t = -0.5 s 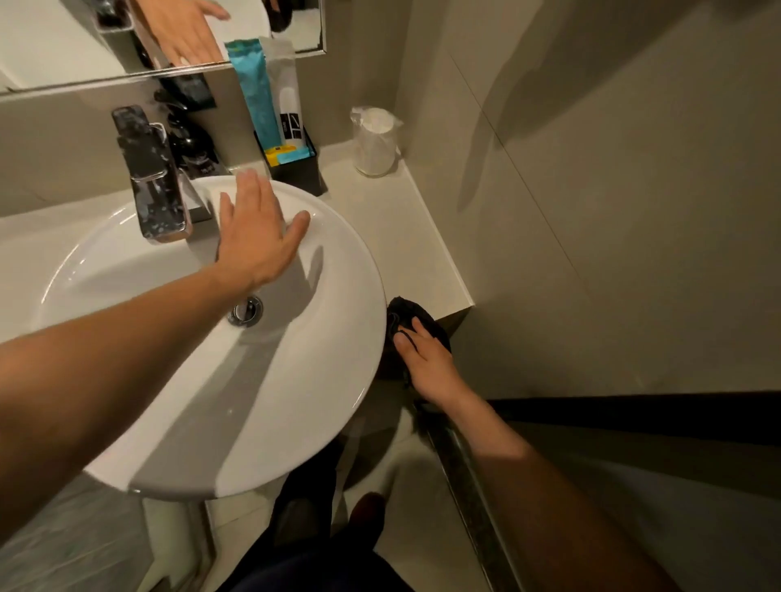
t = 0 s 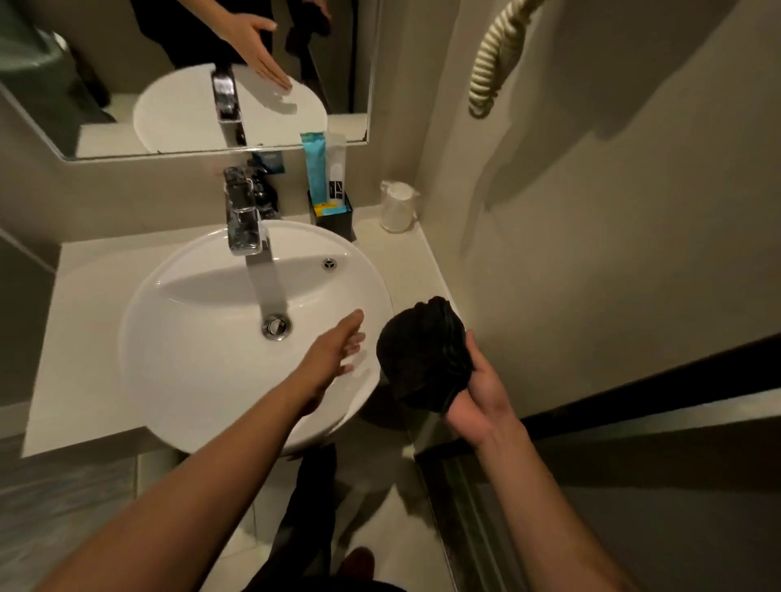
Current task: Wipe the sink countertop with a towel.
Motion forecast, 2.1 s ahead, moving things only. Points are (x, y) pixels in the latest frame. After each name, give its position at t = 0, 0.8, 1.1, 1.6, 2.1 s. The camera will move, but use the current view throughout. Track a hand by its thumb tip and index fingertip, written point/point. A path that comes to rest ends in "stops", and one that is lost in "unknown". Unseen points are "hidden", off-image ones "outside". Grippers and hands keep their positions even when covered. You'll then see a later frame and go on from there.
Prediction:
black towel: (425, 354) (299, 388) (285, 425) (290, 446) (288, 444)
left hand: (363, 311)/(365, 327) (260, 376)/(265, 368) (247, 422)/(251, 414) (249, 448)/(241, 447) (275, 471)/(263, 415)
right hand: (463, 332)/(419, 333) (307, 375)/(302, 352) (325, 397)/(309, 400) (327, 419)/(317, 396) (305, 459)/(294, 409)

